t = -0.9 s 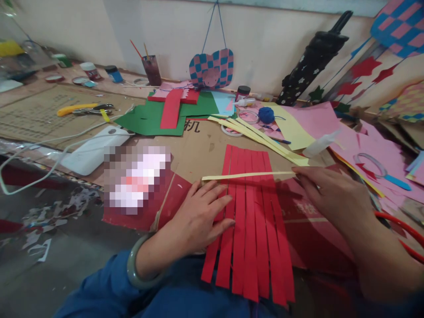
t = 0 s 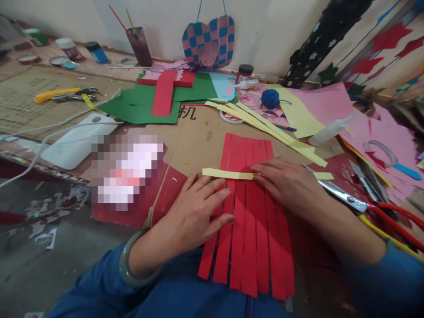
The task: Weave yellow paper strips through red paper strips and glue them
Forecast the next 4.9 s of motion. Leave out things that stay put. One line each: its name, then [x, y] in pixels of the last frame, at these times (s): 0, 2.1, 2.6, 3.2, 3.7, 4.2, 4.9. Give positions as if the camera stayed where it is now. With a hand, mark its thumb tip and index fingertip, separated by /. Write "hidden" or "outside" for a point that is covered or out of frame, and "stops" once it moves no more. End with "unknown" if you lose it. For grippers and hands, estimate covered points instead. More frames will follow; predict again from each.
yellow paper strip: [252, 176] [260, 178] [260, 179] [278, 178] [275, 177] [259, 176] [253, 175]
right hand: [257, 174]/[251, 171] [263, 172]/[260, 171] [263, 172]/[261, 171] [264, 172]/[259, 171] [262, 172]/[258, 173] [260, 175]/[253, 173] [256, 173]/[250, 162]

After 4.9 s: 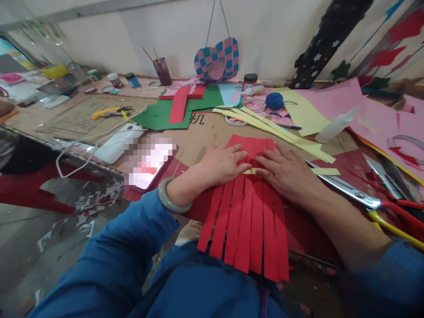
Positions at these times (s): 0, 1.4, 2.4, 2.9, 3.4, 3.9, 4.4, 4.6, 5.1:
left hand: [251, 166]/[246, 157] [249, 167]/[243, 159] [246, 164]/[238, 157] [247, 165]/[239, 157] [247, 166]/[242, 158] [247, 166]/[240, 159] [247, 167]/[240, 159] [247, 167]/[240, 160] [244, 163]/[237, 154]
right hand: [256, 169]/[253, 160] [252, 171]/[251, 159] [249, 173]/[249, 161] [249, 174]/[249, 161] [248, 174]/[248, 160] [248, 175]/[247, 161] [247, 175]/[247, 161] [248, 175]/[247, 161] [252, 171]/[255, 156]

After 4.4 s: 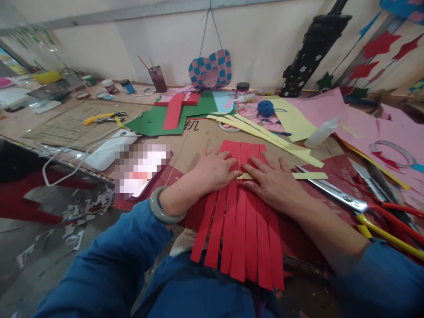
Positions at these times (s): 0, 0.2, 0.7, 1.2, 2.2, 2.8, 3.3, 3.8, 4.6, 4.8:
yellow paper strip: [248, 177] [248, 177] [252, 176] [256, 176] [254, 176] [248, 177] [259, 176] stops
left hand: [241, 172]/[234, 165] [241, 172]/[234, 165] [238, 168]/[231, 160] [235, 167]/[226, 161] [231, 165]/[228, 155] [208, 218]/[210, 207] [211, 212]/[215, 201] [208, 177]/[208, 172] [208, 172]/[210, 172] [208, 171]/[208, 174]
right hand: [241, 180]/[241, 166] [242, 180]/[241, 166] [246, 176]/[249, 162] [250, 175]/[254, 163] [248, 176]/[249, 161] [248, 177]/[246, 169] [265, 169]/[261, 166] [270, 175]/[271, 178] stops

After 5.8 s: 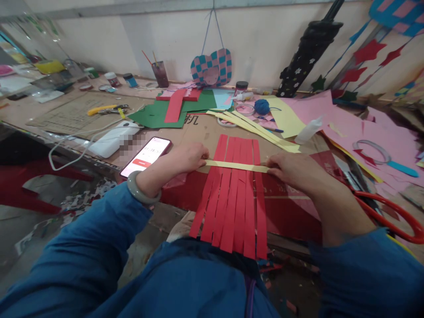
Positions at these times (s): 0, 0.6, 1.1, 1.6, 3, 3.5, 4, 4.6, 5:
yellow paper strip: [257, 168] [259, 158] [277, 140] [300, 111] [289, 110] [287, 116] [290, 108] [286, 111] [286, 111]
left hand: [202, 161]/[205, 162] [214, 153]/[210, 160] [221, 149]/[223, 143] [220, 165]/[220, 168] [221, 164]/[223, 167] [222, 164]/[223, 163] [221, 164]/[223, 164] [220, 163]/[223, 162] [216, 162]/[218, 163]
right hand: [271, 169]/[271, 173] [273, 160]/[268, 156] [273, 145]/[279, 157] [298, 132]/[290, 149] [290, 135]/[285, 150] stops

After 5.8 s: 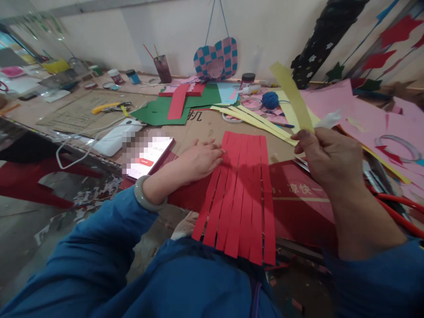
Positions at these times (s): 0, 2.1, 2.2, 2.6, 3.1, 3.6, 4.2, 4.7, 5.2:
yellow paper strip: [299, 104] [253, 129] [253, 132] [253, 138] [251, 137] [251, 135] [251, 136] [251, 136] [256, 138]
smartphone with lit screen: [148, 156] [148, 156] [148, 156] [148, 156] [148, 156] [150, 157] [161, 140] [162, 135] [160, 136]
left hand: [221, 159]/[223, 158] [228, 130]/[235, 133] [229, 128]/[235, 130] [228, 128]/[230, 127] [196, 157]/[191, 136] [152, 177]/[133, 154] [162, 157]/[148, 135] [164, 151]/[150, 130] [245, 164]/[245, 147]
right hand: [299, 133]/[294, 148] [260, 132]/[260, 134] [260, 133]/[260, 134] [261, 135]/[261, 136] [261, 133]/[260, 136] [262, 132]/[261, 135] stops

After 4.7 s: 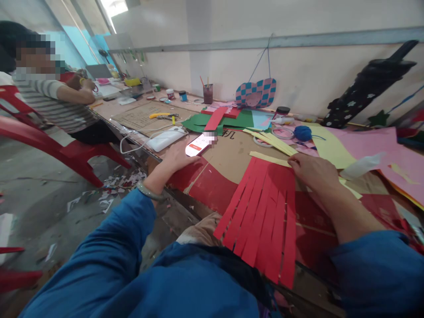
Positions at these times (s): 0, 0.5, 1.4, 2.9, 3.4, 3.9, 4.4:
left hand: [199, 157]/[192, 138] [271, 183]/[273, 169] [257, 162]/[256, 165] [263, 167]/[268, 172] [271, 175]/[270, 175] [259, 151]/[265, 149] [250, 153]/[256, 156]
right hand: [291, 160]/[288, 162] [293, 161]/[291, 163] [291, 164]/[289, 165] [288, 165]/[281, 168] [285, 165]/[279, 168] [283, 159]/[279, 161] [301, 165]/[296, 166]

